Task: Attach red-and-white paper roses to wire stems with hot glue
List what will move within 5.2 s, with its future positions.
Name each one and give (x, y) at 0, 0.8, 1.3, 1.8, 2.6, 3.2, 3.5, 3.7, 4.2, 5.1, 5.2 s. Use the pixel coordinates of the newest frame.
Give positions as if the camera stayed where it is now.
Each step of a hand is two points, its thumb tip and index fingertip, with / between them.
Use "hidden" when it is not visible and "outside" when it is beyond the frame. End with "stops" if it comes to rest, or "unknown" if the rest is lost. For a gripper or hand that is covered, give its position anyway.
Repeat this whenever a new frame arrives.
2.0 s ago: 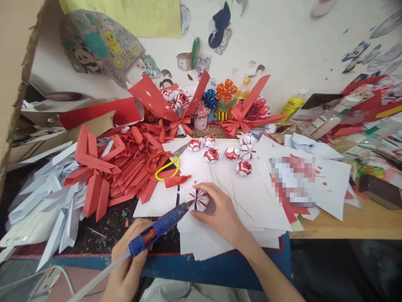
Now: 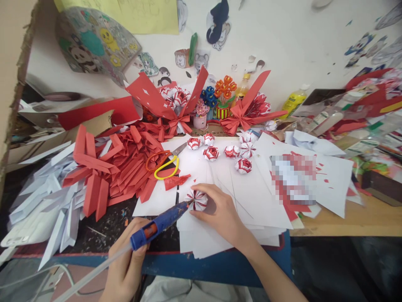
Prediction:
blue hot glue gun: (158, 225) (155, 236) (170, 215) (171, 207) stops
red-and-white paper rose: (198, 200) (196, 199) (214, 188) (246, 176) (250, 173) (245, 157) (233, 142) (217, 146) (219, 152) (224, 156) (224, 157)
thin wire stem: hidden hidden hidden hidden hidden (229, 196) (202, 124) (179, 56) (224, 126) hidden hidden
left hand: (145, 238)/(153, 232) (138, 249)/(151, 229) (156, 225)/(159, 208) (159, 218)/(160, 200) (218, 206)/(213, 211) (223, 187)/(216, 189) (199, 126)/(200, 129) (197, 89)/(191, 96) (220, 118)/(220, 122) (225, 125)/(223, 131) (226, 128)/(223, 134)
right hand: (192, 211)/(192, 190) (192, 211)/(193, 189) (207, 197)/(213, 174) (239, 183)/(247, 164) (244, 178)/(254, 163) (239, 162)/(248, 146) (224, 145)/(234, 130) (210, 153)/(219, 136) (210, 158)/(219, 141) stops

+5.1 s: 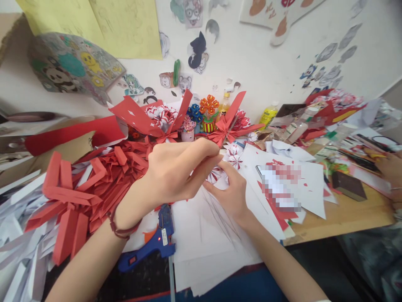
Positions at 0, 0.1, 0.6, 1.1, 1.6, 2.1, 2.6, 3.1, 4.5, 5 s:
red-and-white paper rose: (215, 175) (215, 175) (216, 176) (224, 181) (224, 179) (218, 177) (213, 173) (211, 180) (202, 176) (203, 179)
thin wire stem: hidden hidden hidden (236, 178) (229, 174) (215, 178) (210, 172) hidden hidden hidden
left hand: (213, 154)/(213, 159) (215, 156)/(213, 161) (217, 160)/(215, 164) (218, 173)/(219, 182) (220, 181)/(216, 187) (214, 177)/(215, 177) (202, 169)/(201, 172) (204, 189)/(220, 185) (154, 184)/(151, 183) (151, 256)/(147, 237)
right hand: (203, 178)/(211, 162) (203, 179)/(211, 161) (203, 179)/(211, 162) (209, 176)/(213, 162) (207, 177)/(211, 160) (205, 178)/(210, 163) (204, 178)/(209, 161) (200, 183)/(204, 166) (198, 187)/(200, 168) (199, 188)/(201, 170)

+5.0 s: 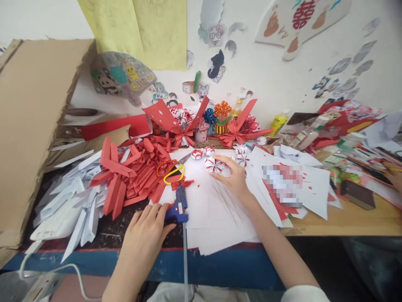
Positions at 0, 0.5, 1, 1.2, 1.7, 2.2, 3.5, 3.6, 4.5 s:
blue hot glue gun: (178, 210) (170, 212) (167, 214) (157, 217) (149, 220) (163, 223) (173, 234) (171, 231) (199, 247)
red paper scrap: (185, 184) (192, 189) (189, 196) (186, 197) (182, 198) (193, 199) (197, 218) (194, 218) (201, 214)
left hand: (170, 219)/(168, 205) (158, 221)/(166, 206) (154, 225)/(163, 212) (138, 221)/(154, 208) (124, 217)/(147, 209) (147, 223)/(158, 212) (153, 241)/(156, 224) (156, 244)/(158, 226) (187, 270)/(187, 262)

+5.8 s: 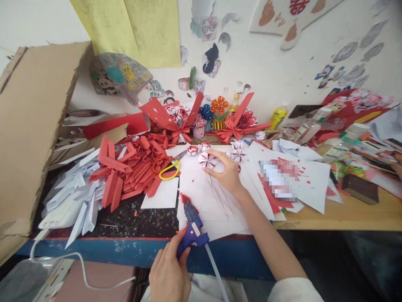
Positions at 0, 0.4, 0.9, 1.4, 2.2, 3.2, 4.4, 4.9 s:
blue hot glue gun: (192, 228) (179, 206) (174, 179) (175, 183) stops
red-and-white paper rose: (208, 160) (209, 161) (208, 159) (208, 159) (202, 146) (211, 158) (210, 158) (203, 153)
thin wire stem: (208, 174) (210, 177) (207, 176) (206, 176) (198, 131) (213, 147) (211, 150) (207, 147)
red paper scrap: (188, 202) (177, 182) hidden hidden hidden hidden hidden hidden
left hand: (181, 244)/(181, 232) (169, 218)/(165, 211) (165, 183)/(162, 173) (156, 167)/(159, 163) (184, 145)/(190, 127) (200, 146)/(208, 148) (200, 147)/(204, 149) (194, 138)/(199, 137)
right hand: (203, 168)/(206, 152) (204, 167)/(207, 152) (204, 166)/(207, 151) (203, 167)/(206, 152) (197, 153)/(200, 137) (198, 158)/(202, 145) stops

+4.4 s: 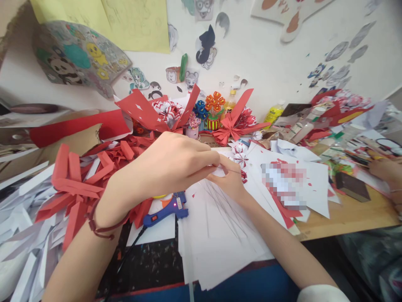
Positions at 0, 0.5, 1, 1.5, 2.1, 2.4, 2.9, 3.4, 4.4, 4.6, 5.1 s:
red-and-white paper rose: (217, 171) (207, 165) (207, 163) (209, 165) hidden hidden hidden hidden (213, 164) stops
thin wire stem: (230, 170) (221, 163) (222, 163) (213, 163) (222, 184) (228, 190) (229, 186) (229, 186) hidden hidden hidden
left hand: (216, 167)/(217, 167) (202, 152)/(207, 149) (192, 145)/(193, 147) (197, 160)/(205, 152) (216, 184)/(226, 181) (219, 182)/(219, 183) (217, 180)/(215, 180) (219, 181)/(221, 178) (225, 156)/(224, 153) (225, 162)/(228, 157) (225, 154)/(224, 153)
right hand: (202, 173)/(205, 157) (202, 172)/(205, 156) (202, 172)/(204, 155) (203, 174)/(205, 155) (205, 172)/(206, 157) (206, 172)/(207, 156) (206, 173)/(206, 156) (206, 172)/(208, 156) (207, 167)/(210, 152) (208, 167)/(211, 151) (205, 168)/(208, 154)

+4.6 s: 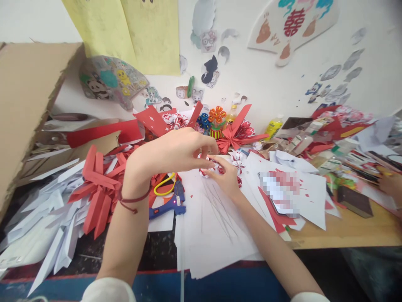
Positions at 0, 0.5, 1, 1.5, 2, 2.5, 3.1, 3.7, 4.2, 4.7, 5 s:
left hand: (212, 162)/(216, 159) (212, 157)/(213, 156) (212, 151)/(215, 154) (213, 145)/(214, 151) (216, 144)/(213, 152) (214, 147)/(214, 155) (213, 154)/(211, 160) (215, 158)/(211, 160) (215, 159)/(211, 161) (219, 165)/(212, 164) (221, 167)/(216, 164)

